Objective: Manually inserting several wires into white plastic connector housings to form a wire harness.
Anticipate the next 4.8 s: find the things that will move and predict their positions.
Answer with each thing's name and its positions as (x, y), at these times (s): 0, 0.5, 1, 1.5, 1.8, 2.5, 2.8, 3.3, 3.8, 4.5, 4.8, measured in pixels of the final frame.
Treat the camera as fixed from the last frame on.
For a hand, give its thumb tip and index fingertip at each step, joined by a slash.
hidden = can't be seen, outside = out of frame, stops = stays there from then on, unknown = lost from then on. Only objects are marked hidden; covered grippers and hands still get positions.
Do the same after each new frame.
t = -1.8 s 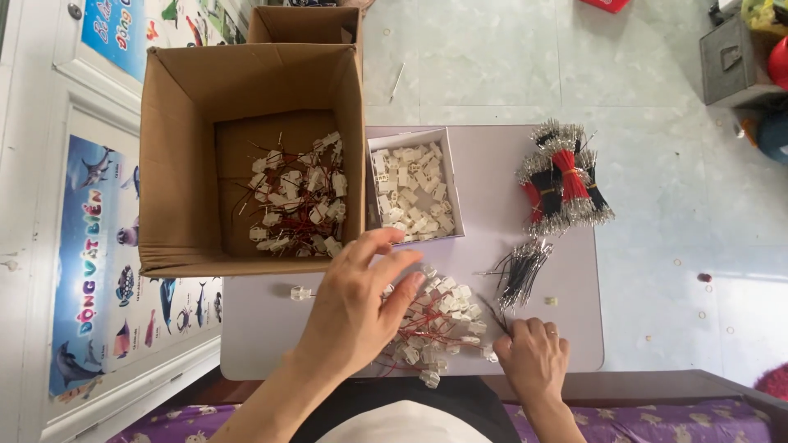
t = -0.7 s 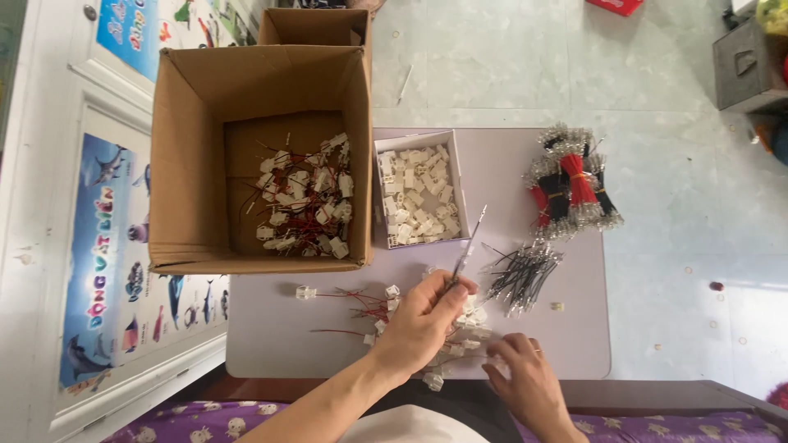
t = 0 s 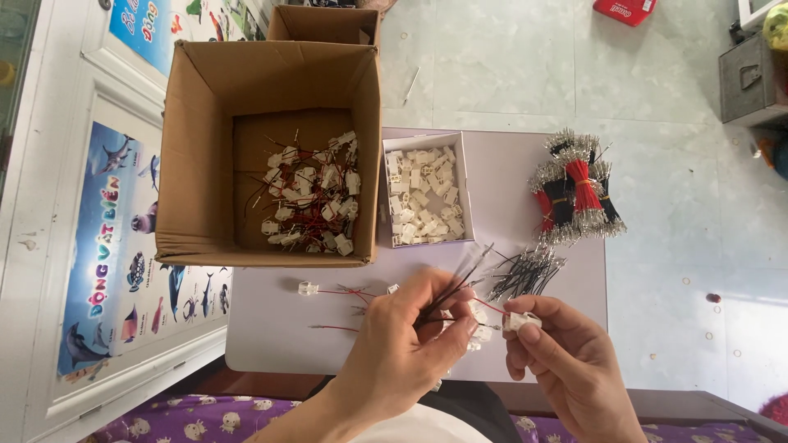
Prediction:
small bunch of black wires: (446, 293) (439, 292) (419, 282) (402, 281) (352, 237) (187, 283) (227, 290) (333, 287) (344, 293) (339, 291) (333, 288)
white connector with red wire: (522, 322) (518, 322) (491, 319) (453, 312) (384, 260) hidden hidden hidden hidden hidden hidden
white connector with red wire: (308, 289) (308, 289) (308, 289) (308, 289) hidden hidden hidden (410, 276) (407, 283) (391, 282) (379, 285)
left hand: (470, 319)/(462, 300) (469, 324)/(441, 297) (453, 315)/(430, 286) (425, 306)/(401, 286) (359, 258)/(373, 271) (215, 286)/(230, 282) (250, 292)/(264, 289) (342, 301)/(343, 309) (352, 307)/(345, 314) (350, 301)/(351, 295) (347, 299)/(348, 295)
right hand: (531, 328)/(512, 307) (524, 330)/(506, 307) (488, 324)/(474, 305) (453, 320)/(442, 296) (413, 273)/(397, 253) (306, 307)/(287, 289) (328, 315)/(311, 297) (424, 266)/(408, 253) (419, 273)/(403, 261) (403, 273)/(385, 265) (396, 278)/(380, 272)

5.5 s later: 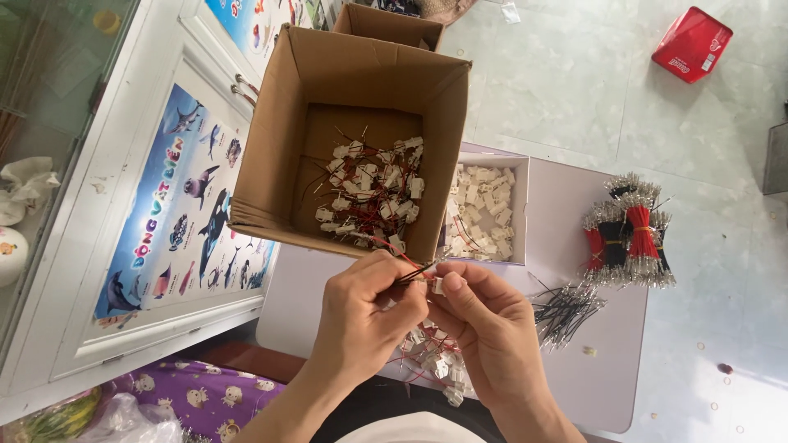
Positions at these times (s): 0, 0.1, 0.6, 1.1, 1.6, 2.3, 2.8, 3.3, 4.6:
small bunch of black wires: (409, 277) (411, 278) (282, 216) (311, 244) (292, 254) (420, 297) (435, 299) (400, 290) (444, 301)
white connector with red wire: (438, 285) (435, 287) (433, 232) hidden hidden hidden hidden hidden hidden
white connector with red wire: hidden hidden hidden hidden (495, 235) (490, 272) (470, 286) hidden (477, 305)
left hand: (419, 286)/(417, 284) (422, 290)/(417, 284) (298, 211)/(331, 211) (338, 240)/(348, 250) (335, 251)/(336, 256) (431, 307)/(431, 303) (454, 309)/(450, 305) (412, 298)/(411, 295) (458, 312)/(454, 317)
right hand: (459, 280)/(443, 272) (455, 281)/(441, 273) (447, 229)/(436, 213) (466, 232)/(473, 237) (457, 213)/(458, 209) (490, 285)/(490, 260) (495, 282)/(490, 276) (428, 294)/(433, 270) (482, 319)/(478, 293)

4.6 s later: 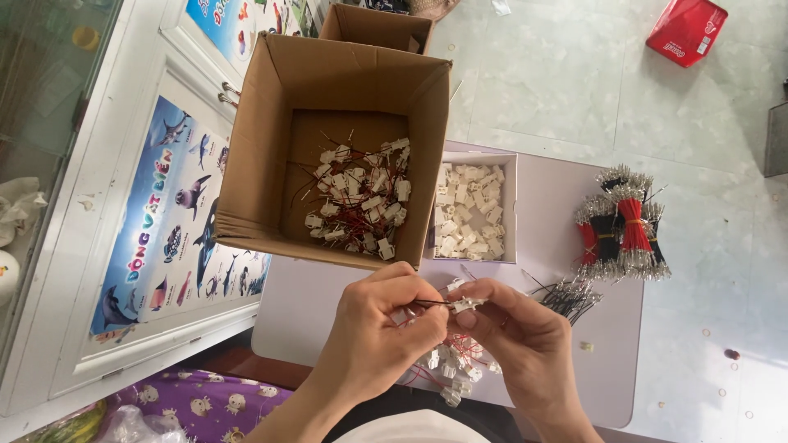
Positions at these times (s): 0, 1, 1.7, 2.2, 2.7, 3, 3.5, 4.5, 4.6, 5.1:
small bunch of black wires: (426, 303) (343, 280) (423, 307) (436, 301) (433, 300) (429, 298) (392, 302) (346, 292) (290, 253) (344, 280)
white connector with red wire: hidden hidden (504, 277) (498, 296) (494, 297) (480, 298) (446, 290) (413, 276) hidden hidden
left hand: (440, 313)/(437, 318) (375, 270)/(388, 266) (446, 308)/(443, 306) (470, 298)/(461, 300) (459, 297)/(451, 300) (460, 299)/(458, 295) (428, 296)/(428, 298) (395, 283)/(401, 277) (332, 240)/(357, 229) (361, 294)/(375, 274)
right hand: (468, 318)/(463, 293) (466, 288)/(463, 275) (518, 273)/(504, 267) (520, 297)/(500, 284) (513, 301)/(493, 286) (494, 299)/(474, 284) (457, 289)/(439, 276) (421, 274)/(402, 263) (408, 232)/(394, 222) (380, 331)/(384, 322)

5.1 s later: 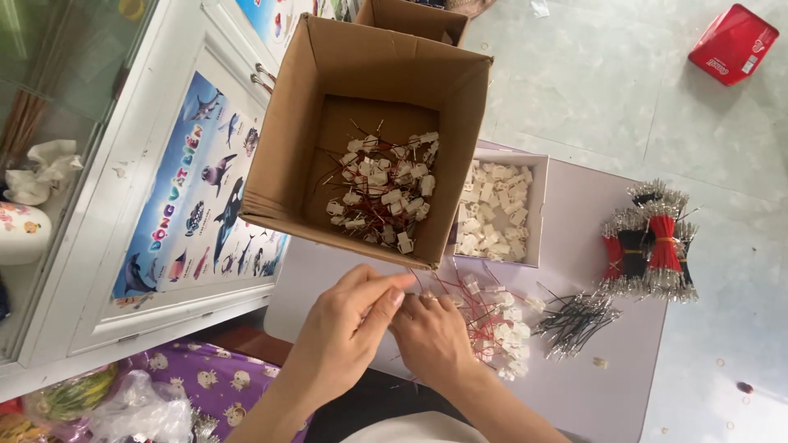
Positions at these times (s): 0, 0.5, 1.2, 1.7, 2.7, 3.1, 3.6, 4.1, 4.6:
small bunch of black wires: (378, 274) (418, 301) (429, 319) (427, 320) hidden hidden hidden hidden hidden
white connector with red wire: hidden hidden (473, 313) (468, 310) (447, 310) (460, 307) hidden hidden hidden
left hand: (394, 291)/(406, 272) (409, 300)/(408, 308) (428, 321)/(418, 327) (435, 327)/(424, 335) (440, 304)/(434, 304) (448, 302)/(446, 305) (429, 235)/(424, 230) (479, 311)/(475, 302) (481, 310)/(479, 305)
right hand: (396, 327)/(401, 319) (410, 318)/(408, 308) (490, 312)/(470, 301) (481, 311)/(466, 295) (461, 312)/(444, 297) (478, 310)/(460, 292) (591, 325)/(592, 321) (496, 323)/(501, 319) (485, 283)/(491, 281)

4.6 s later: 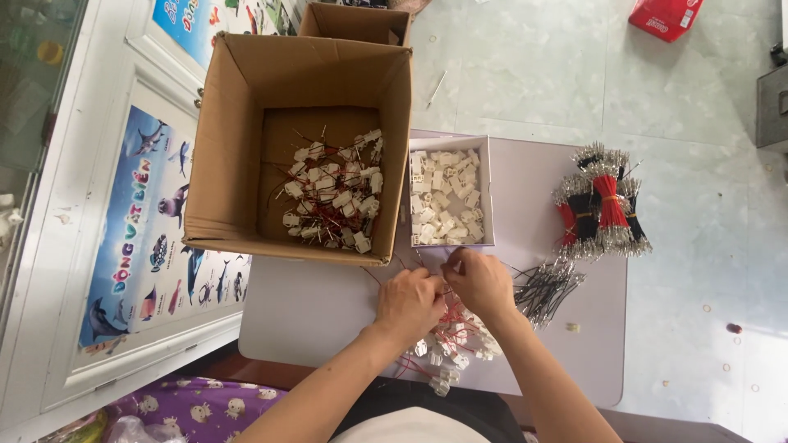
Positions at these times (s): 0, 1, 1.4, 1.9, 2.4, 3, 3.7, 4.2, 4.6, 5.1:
large bunch of black wires: (547, 288) (547, 288) (547, 288) (547, 288) (547, 288) (547, 288) (547, 288) (573, 284) (577, 284) (586, 323)
white connector with red wire: hidden (536, 284) (504, 310) (502, 322) (480, 319) (479, 322) hidden hidden hidden hidden
single black wire: hidden (437, 309) (439, 306) (436, 325) (422, 322) (426, 321) hidden hidden hidden hidden
left hand: (440, 296)/(437, 292) (435, 312)/(435, 312) (447, 314)/(445, 304) (452, 336)/(446, 323) (447, 332)/(437, 324) (449, 327)/(439, 320) (368, 215)/(358, 193) (453, 292)/(450, 274) (469, 297)/(462, 283) (547, 311)/(538, 301)
right hand: (443, 270)/(451, 266) (530, 286)/(527, 272) (499, 324)/(504, 303) (502, 343)/(515, 299) (488, 342)/(486, 326) (479, 334)/(468, 309) (555, 282)/(596, 283) (548, 294)/(615, 272) (566, 290)/(603, 270) (574, 300)/(582, 264)

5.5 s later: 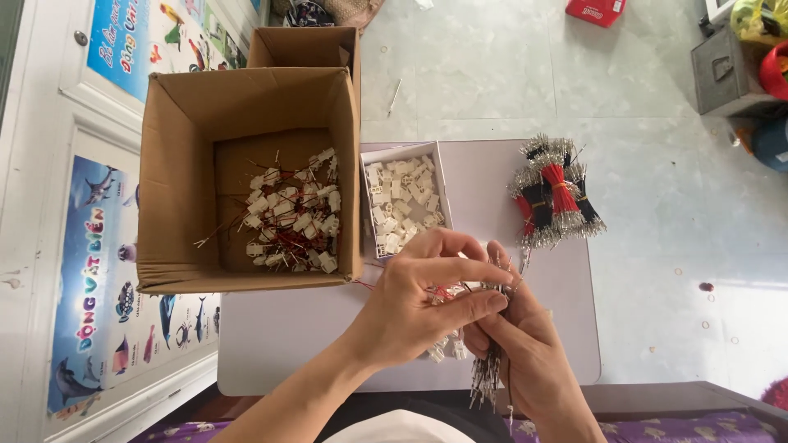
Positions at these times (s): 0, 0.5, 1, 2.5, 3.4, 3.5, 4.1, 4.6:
large bunch of black wires: (492, 335) (482, 325) (495, 316) (432, 309) (376, 314) (364, 311) (408, 326) (453, 312)
left hand: (500, 308)/(508, 274) (480, 291)/(490, 284) (453, 285)/(461, 273) (433, 286)/(457, 309) (408, 292)/(432, 289) (385, 280)/(419, 282) (420, 300)/(448, 309) (458, 306)/(464, 327)
right hand: (487, 304)/(488, 248) (481, 305)/(555, 231) (490, 290)/(535, 249) (431, 328)/(466, 240) (476, 293)/(460, 288) (507, 298)/(507, 298) (510, 312)/(515, 314) (519, 327)/(515, 330)

